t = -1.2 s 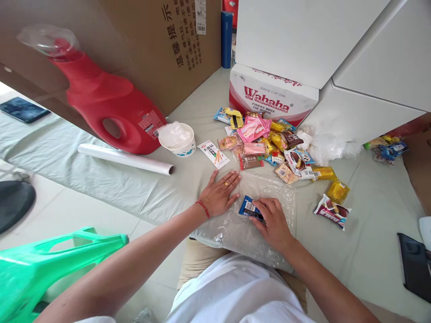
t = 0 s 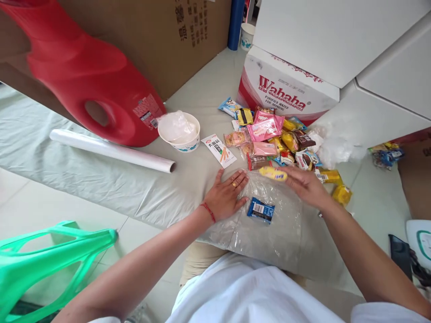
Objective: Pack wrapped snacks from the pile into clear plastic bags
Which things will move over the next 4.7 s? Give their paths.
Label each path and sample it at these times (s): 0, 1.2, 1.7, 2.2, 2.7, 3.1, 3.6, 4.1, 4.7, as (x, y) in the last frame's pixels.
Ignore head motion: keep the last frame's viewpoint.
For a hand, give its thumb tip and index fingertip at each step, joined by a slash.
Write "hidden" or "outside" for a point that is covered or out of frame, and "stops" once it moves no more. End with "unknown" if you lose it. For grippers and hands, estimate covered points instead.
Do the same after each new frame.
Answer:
yellow snack packet with black stripe: (273, 173) (270, 204) (265, 202) (266, 212) (276, 217) (276, 217) (276, 217) (269, 212) (266, 207)
clear plastic bag: (259, 220) (259, 220) (259, 220) (259, 220) (259, 220) (259, 220) (259, 202) (259, 203) (260, 206)
left hand: (248, 197)/(252, 177) (248, 197)/(253, 178) (248, 197)/(253, 179) (247, 196)/(254, 179) (238, 196)/(244, 176) (216, 220)/(241, 211) (231, 205)/(229, 209) (248, 212)/(243, 206) (235, 209)/(237, 203)
right hand: (284, 179)/(274, 170) (275, 193)/(272, 204) (265, 206)/(258, 192) (260, 221)/(258, 200) (280, 267)/(284, 238) (283, 244)/(279, 232) (291, 219)/(282, 216) (288, 226)/(279, 223) (266, 195)/(263, 193)

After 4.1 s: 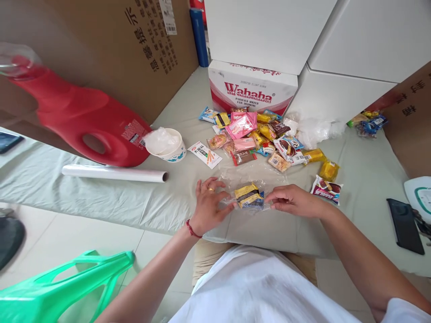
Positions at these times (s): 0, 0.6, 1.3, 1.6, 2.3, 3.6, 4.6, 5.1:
clear plastic bag: (246, 193) (250, 196) (248, 199) (249, 198) (249, 194) (259, 195) (261, 202) (266, 204)
left hand: (235, 202)/(231, 199) (224, 203)/(227, 197) (221, 194)/(223, 199) (219, 192)/(220, 194) (219, 183)/(219, 185) (247, 197)/(254, 190) (230, 191)/(235, 188) (233, 178)/(234, 180)
right hand: (270, 206)/(265, 206) (250, 185)/(249, 184) (259, 197)/(259, 197) (259, 195)/(258, 191) (266, 191)/(267, 195) (247, 175)/(244, 175) (245, 203)/(239, 192) (240, 211)/(242, 192)

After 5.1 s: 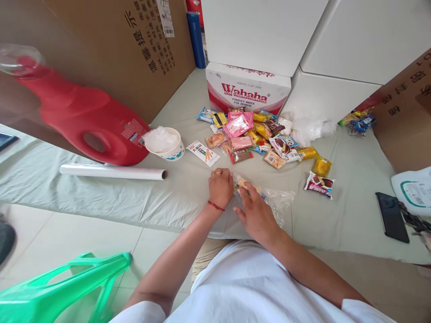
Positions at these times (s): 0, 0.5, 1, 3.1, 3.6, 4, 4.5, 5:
blue snack packet: hidden hidden (256, 197) (377, 147) hidden hidden hidden hidden
yellow snack packet with black stripe: (242, 184) (247, 186) (246, 188) (371, 147) hidden hidden hidden hidden
clear plastic bag: (263, 198) (259, 193) (256, 198) (375, 146) hidden hidden hidden hidden
clear plastic bag: hidden hidden hidden hidden hidden hidden (310, 129) (259, 170)
left hand: (230, 174)/(231, 177) (248, 192)/(249, 194) (243, 189)/(240, 180) unknown
right hand: (238, 205)/(239, 188) (249, 212)/(244, 196) (268, 199)/(263, 187) (378, 144)/(376, 144) unknown

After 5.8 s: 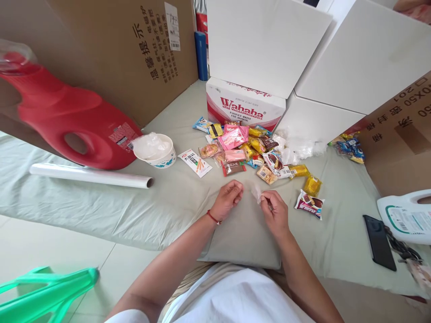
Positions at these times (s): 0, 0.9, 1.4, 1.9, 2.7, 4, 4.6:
clear plastic bag: (257, 193) (257, 192) (257, 187) (253, 210) (244, 197) (246, 193) (254, 195)
left hand: (245, 186)/(244, 190) (253, 199)/(249, 199) (240, 190)/(235, 191) (247, 192)/(237, 194) (244, 187)/(238, 187) (246, 186)/(248, 188) (254, 195)/(251, 197)
right hand: (261, 199)/(258, 200) (264, 192)/(262, 195) (273, 196)/(274, 192) (263, 192)/(256, 192) (243, 197)/(245, 200) (241, 205)/(241, 199) (257, 197)/(257, 199)

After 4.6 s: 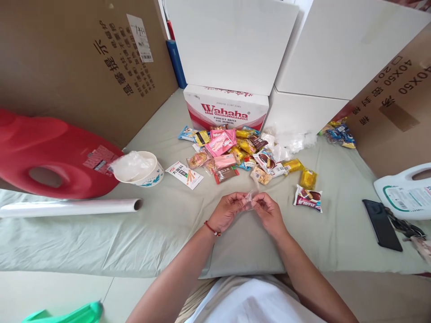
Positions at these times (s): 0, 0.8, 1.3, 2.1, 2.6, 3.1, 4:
clear plastic bag: (249, 199) (247, 193) (249, 186) (252, 192) (251, 189) (244, 190) (241, 192)
left hand: (248, 200)/(246, 202) (237, 191)/(236, 200) (241, 200)/(244, 197) (244, 201)/(244, 204) (234, 198)/(237, 187) (245, 202)/(245, 206) (214, 183)/(211, 187)
right hand: (253, 201)/(253, 203) (250, 208)/(251, 210) (253, 208)/(257, 210) (255, 187)/(261, 182) (263, 184)/(266, 191) (265, 191)/(263, 185) (263, 209)/(263, 214)

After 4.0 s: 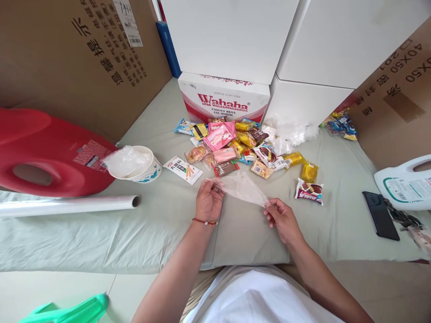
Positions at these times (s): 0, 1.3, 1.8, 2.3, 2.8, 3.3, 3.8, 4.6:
clear plastic bag: (242, 188) (264, 209) (265, 198) (256, 199) (247, 205) (264, 205) (245, 216) (245, 211)
left hand: (214, 179)/(211, 183) (247, 193)/(250, 185) (243, 196)/(245, 196) (224, 192)/(219, 197) (221, 200)/(222, 201) (214, 203)/(202, 201) (238, 206)/(235, 211) (222, 201)/(224, 208)
right hand: (265, 204)/(265, 208) (273, 203)/(272, 206) (281, 188)/(277, 196) (292, 189)/(290, 192) (269, 202)/(262, 202) (279, 193)/(275, 195) (254, 211)/(249, 210) (269, 202)/(265, 205)

